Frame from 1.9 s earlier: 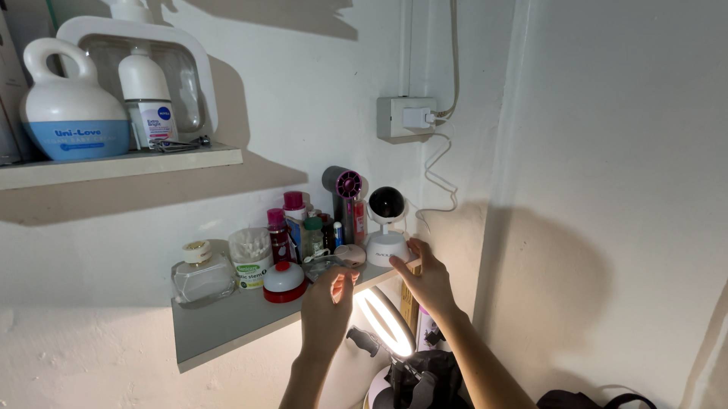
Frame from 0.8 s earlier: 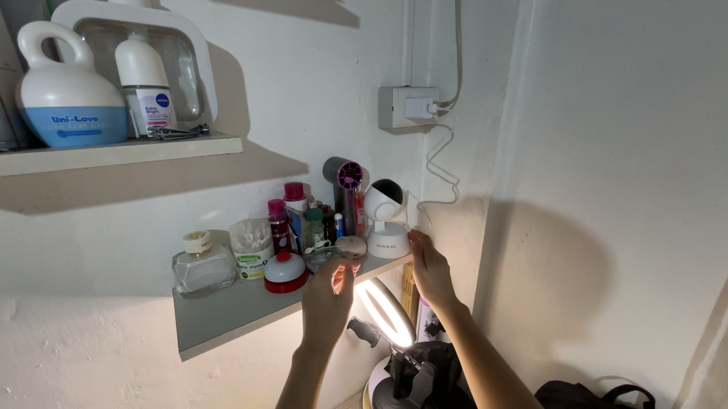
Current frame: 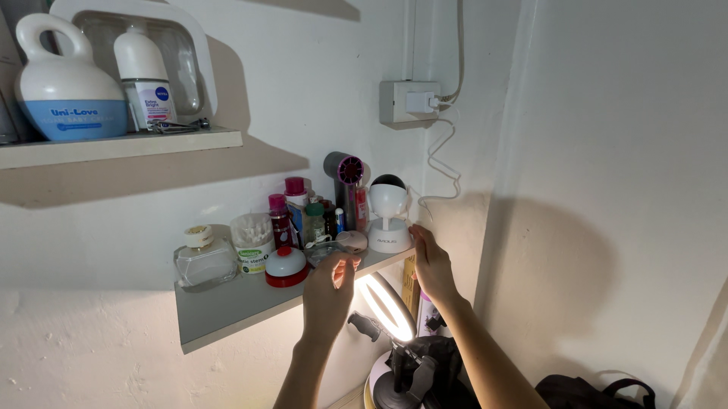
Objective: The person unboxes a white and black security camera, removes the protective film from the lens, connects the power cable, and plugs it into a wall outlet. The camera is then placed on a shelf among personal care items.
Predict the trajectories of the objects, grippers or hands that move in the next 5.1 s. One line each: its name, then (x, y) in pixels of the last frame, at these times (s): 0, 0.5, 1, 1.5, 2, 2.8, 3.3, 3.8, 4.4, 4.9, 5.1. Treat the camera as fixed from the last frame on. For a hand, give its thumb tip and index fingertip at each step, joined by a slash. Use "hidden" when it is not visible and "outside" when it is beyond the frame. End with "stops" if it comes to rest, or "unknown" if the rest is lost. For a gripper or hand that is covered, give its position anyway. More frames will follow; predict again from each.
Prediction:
right hand: (418, 240)/(413, 229) (418, 241)/(413, 229) (418, 240)/(413, 229) (417, 238)/(417, 224) (420, 233)/(423, 219) stops

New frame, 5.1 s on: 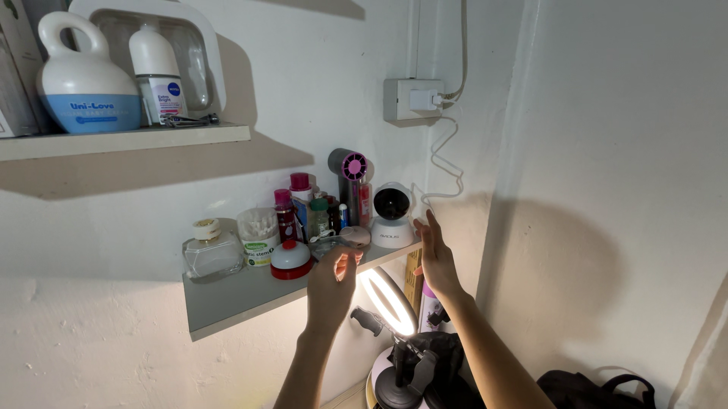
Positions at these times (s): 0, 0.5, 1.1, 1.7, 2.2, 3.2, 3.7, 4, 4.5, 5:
white and black security camera: (392, 216) (392, 216) (392, 216) (392, 216) (392, 216) (392, 216) (391, 213) (392, 206) (394, 203) (394, 198)
left hand: (352, 255)/(358, 254) (351, 256)/(357, 254) (351, 255)/(357, 254) (351, 255)/(357, 253) (351, 255)/(357, 253) (350, 255)/(357, 254) (362, 258)/(361, 247) (383, 241)/(371, 222) (385, 243)/(377, 221) (397, 237)/(376, 208)
right hand: (425, 229)/(428, 211) (424, 230)/(428, 211) (422, 229)/(427, 213) (420, 229)/(427, 213) (420, 229)/(427, 213) (406, 234)/(424, 212) (383, 249)/(413, 220) (383, 244)/(398, 223) (390, 241)/(402, 218) (427, 221)/(422, 210)

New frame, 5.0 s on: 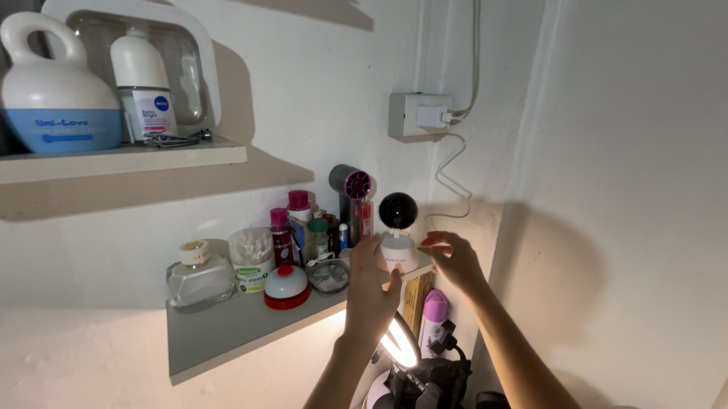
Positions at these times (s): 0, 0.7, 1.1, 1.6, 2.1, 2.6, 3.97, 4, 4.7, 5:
white and black security camera: (398, 232) (399, 230) (398, 226) (400, 223) (406, 224) (365, 276) outside outside outside outside
white power adapter with cable: (432, 116) (432, 116) (424, 120) (421, 119) (452, 112) (469, 152) outside outside outside outside
left hand: (398, 269)/(377, 236) (419, 264)/(379, 226) (415, 260)/(379, 222) (418, 258)/(377, 222) (419, 255)/(379, 220) (400, 324)/(345, 269) outside outside outside outside
right hand: (431, 249)/(425, 236) (461, 125)/(465, 115) (426, 134)/(426, 109) (425, 131)/(431, 118) (451, 126)/(465, 106) (453, 162)/(474, 138) outside outside outside outside

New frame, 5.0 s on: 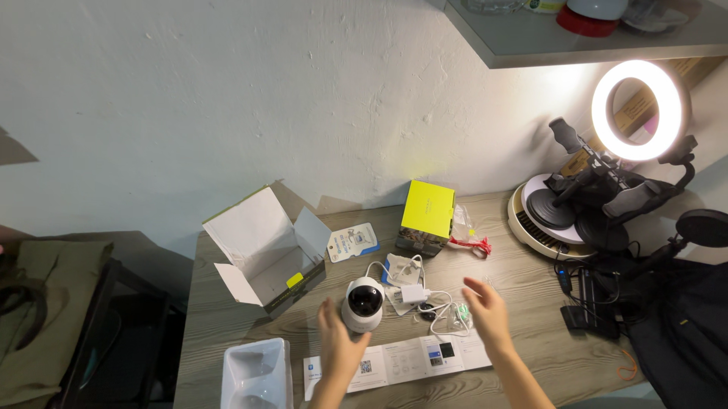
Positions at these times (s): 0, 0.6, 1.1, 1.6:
left hand: (369, 333)/(326, 296) (281, 319)/(332, 303) (291, 327)/(343, 314) (291, 336)/(339, 321)
right hand: (464, 291)/(465, 280) (488, 317)/(446, 306) (497, 325)/(455, 311) (493, 331)/(459, 317)

